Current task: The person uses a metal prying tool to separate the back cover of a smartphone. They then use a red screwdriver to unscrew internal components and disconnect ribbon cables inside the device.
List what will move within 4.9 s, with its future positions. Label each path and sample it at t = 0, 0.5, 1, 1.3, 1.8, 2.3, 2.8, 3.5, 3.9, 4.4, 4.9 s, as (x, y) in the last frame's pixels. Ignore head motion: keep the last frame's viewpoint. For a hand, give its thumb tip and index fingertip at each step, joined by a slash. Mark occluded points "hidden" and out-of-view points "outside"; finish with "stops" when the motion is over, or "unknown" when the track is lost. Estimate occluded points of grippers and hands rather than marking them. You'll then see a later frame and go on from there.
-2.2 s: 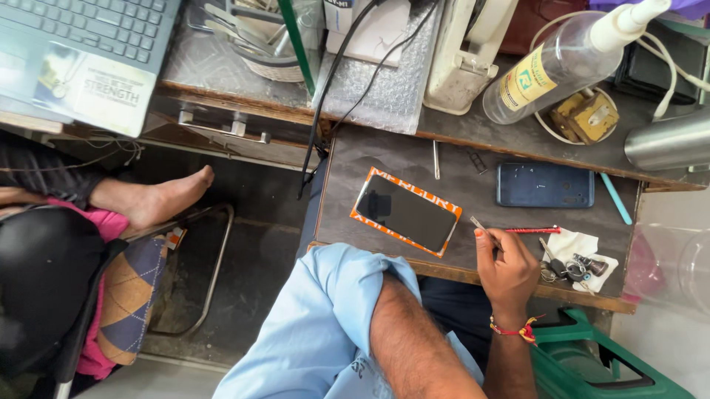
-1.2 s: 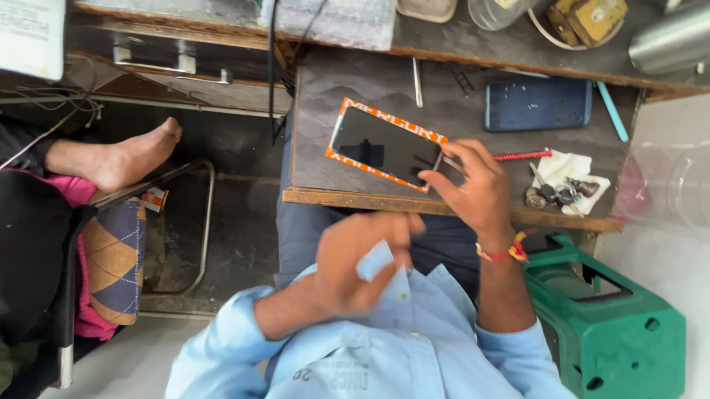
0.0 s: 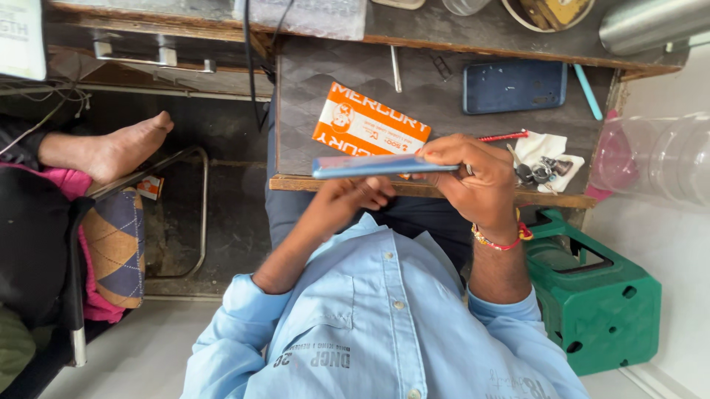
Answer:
smartphone: (383, 166) (365, 223) (369, 232) (368, 233) (364, 232) (362, 233) (359, 236) (366, 236) (367, 236) (367, 240) (375, 254)
flat metal prying tool: (434, 135) (462, 153) (498, 176) (466, 187) (473, 114) (416, 84) (407, 64) (424, 106) stops
flat metal prying tool: (396, 69) (396, 69) (396, 69) (396, 69) (396, 69) (396, 69) (393, 67) (457, 139) (536, 121) (695, 147) (470, 132)
left hand: (371, 177)/(387, 184) (396, 208)/(421, 170) (393, 226)/(423, 182) (388, 222)/(419, 181) (380, 211)/(412, 177) (377, 210)/(408, 176) (371, 213)/(404, 178) (382, 214)/(413, 181) (384, 216)/(414, 182) (386, 217)/(416, 185) (392, 234)/(420, 196)
right hand: (417, 168)/(427, 158) (407, 200)/(403, 188) (499, 189)/(479, 181) (456, 198)/(453, 191) (465, 133)/(465, 123) (401, 87)/(415, 77) (403, 88)/(413, 89) (478, 169)/(482, 153) (538, 156)/(546, 143) (634, 171)/(657, 166) (473, 172)/(474, 149)

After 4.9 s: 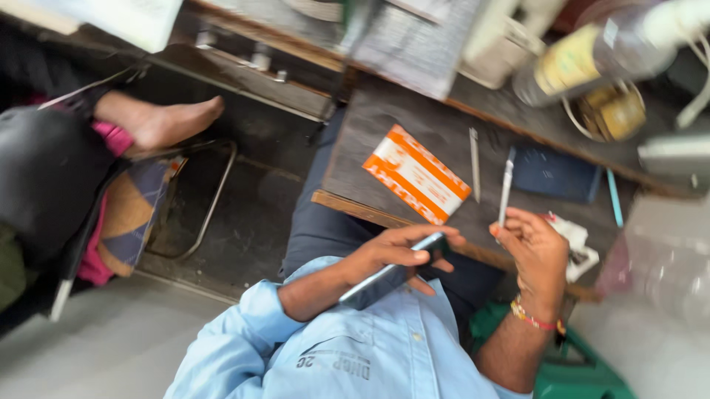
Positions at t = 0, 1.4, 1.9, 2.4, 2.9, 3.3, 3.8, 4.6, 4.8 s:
smartphone: (393, 273) (390, 263) (386, 254) (396, 252) (394, 252) (395, 256) (395, 256) (399, 259) (401, 260)
flat metal prying tool: (506, 194) (541, 202) (495, 230) (503, 245) (504, 247) (500, 256) (502, 261) (516, 245) (515, 244)
left hand: (424, 255)/(454, 232) (417, 243)/(449, 221) (412, 223)/(446, 217) (418, 225)/(452, 224) (419, 227)/(453, 225) (420, 229)/(452, 227) (423, 230)/(453, 227) (427, 231)/(457, 231) (432, 230)/(460, 232)
right hand: (498, 230)/(505, 210) (580, 203)/(570, 201) (497, 236)/(510, 227) (495, 255)/(508, 246) (501, 262)/(507, 255) (495, 269)/(498, 259) (497, 275)/(499, 264) (498, 252)/(507, 247) (493, 245)/(505, 244)

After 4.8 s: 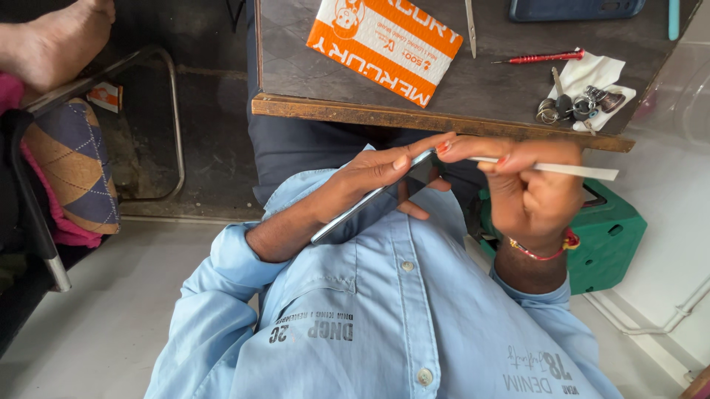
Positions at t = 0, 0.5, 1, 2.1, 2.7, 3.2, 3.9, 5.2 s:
smartphone: (375, 199) (378, 194) (395, 198) (351, 153) (359, 150) (386, 104) (400, 89) (404, 139)
flat metal prying tool: (535, 166) (505, 211) (571, 138) (473, 158) (528, 42) (554, 33) (501, 85) (529, 124)
left hand: (408, 155)/(451, 138) (412, 147)/(450, 131) (437, 155)/(468, 144) (368, 95)/(424, 86) (377, 95)/(430, 79) (391, 51)/(445, 23) (335, 69)/(435, 41) (372, 123)/(442, 95)
right hand: (499, 160)/(517, 153) (475, 177)/(501, 181) (529, 149)/(553, 140) (431, 129)/(460, 130) (488, 62)/(515, 38) (514, 55)/(520, 52) (459, 108)/(464, 93) (436, 131)/(446, 105)

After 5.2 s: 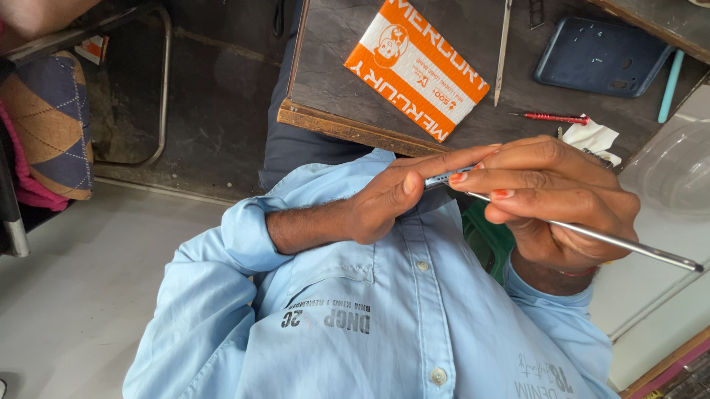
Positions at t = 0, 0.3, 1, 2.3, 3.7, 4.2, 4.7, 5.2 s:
smartphone: (438, 193) (434, 193) (430, 188) (428, 188) (424, 177) (429, 180) (416, 159) (457, 133)
flat metal prying tool: (579, 229) (576, 200) (561, 161) (573, 213) (520, 208) (580, 113) (655, 147) (586, 118)
left hand: (414, 178)/(478, 154) (418, 171)/(472, 156) (412, 145)/(473, 169) (399, 153)/(469, 145) (409, 134)/(464, 124) (402, 133)/(460, 113) (370, 105)/(444, 87) (381, 95)/(480, 92)
right hand: (482, 206)/(502, 190) (483, 187)/(495, 169) (482, 154)/(484, 139) (518, 195)/(525, 173) (468, 154)/(491, 155) (493, 121)/(508, 128) (586, 139)/(570, 130) (498, 148)/(504, 132)

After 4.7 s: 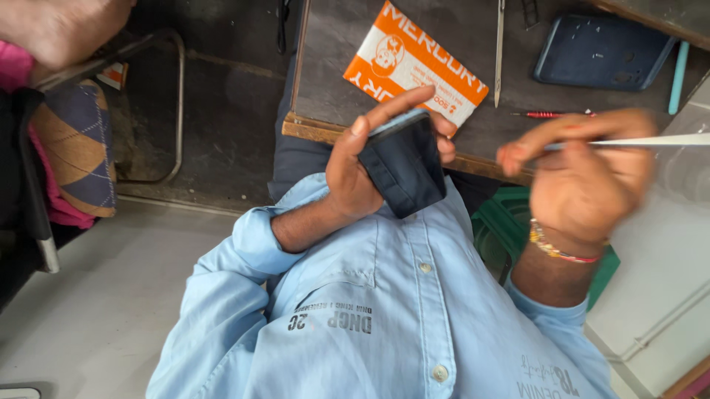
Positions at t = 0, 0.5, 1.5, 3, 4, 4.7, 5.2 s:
smartphone: (404, 164) (444, 138) (439, 167) (418, 179) (440, 81) (425, 96) (431, 98)
flat metal prying tool: (632, 142) (570, 117) (588, 177) (474, 107) (459, 120) (451, 122) (459, 127)
left hand: (356, 115)/(428, 94) (365, 105)/(461, 97) (391, 154)/(454, 141) (390, 150)/(444, 148) (400, 155)/(426, 56) (410, 98)/(415, 50) (403, 92)/(412, 49)
right hand: (565, 138)/(551, 129) (487, 150)/(492, 134) (555, 184)/(535, 158) (435, 140)/(439, 130) (403, 178)/(478, 91) (409, 189)/(445, 94) (420, 189)/(454, 91)

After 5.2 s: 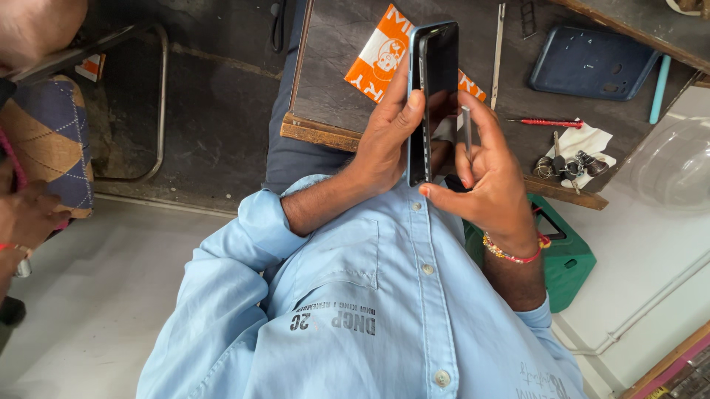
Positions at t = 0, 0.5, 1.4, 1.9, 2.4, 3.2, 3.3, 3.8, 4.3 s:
smartphone: (440, 102) (484, 113) (532, 136) (645, 198) (677, 219) (451, 101) (449, 88) (433, 89) (424, 88)
phone back cover: (415, 100) (425, 98) (421, 87) (593, 124) (665, 120) (664, 127) stops
flat metal prying tool: (467, 133) (519, 125) (568, 136) (642, 184) outside (522, 85) (535, 75) (499, 102) (478, 101)
left hand: (414, 95)/(422, 50) (387, 81)/(424, 48) (410, 78)/(414, 50) (549, 129)/(565, 87) (647, 137)/(642, 86) (393, 68)/(411, 35) (391, 79)/(401, 31) (385, 98)/(391, 32) (375, 95)/(387, 33)
right hand: (426, 194)/(463, 95) (474, 198)/(487, 100) (535, 215)/(520, 128) (608, 268)/(641, 175) (628, 284)/(674, 205) (533, 119)/(479, 102) (542, 95)/(494, 90) (462, 118)/(477, 90) (443, 115)/(467, 93)

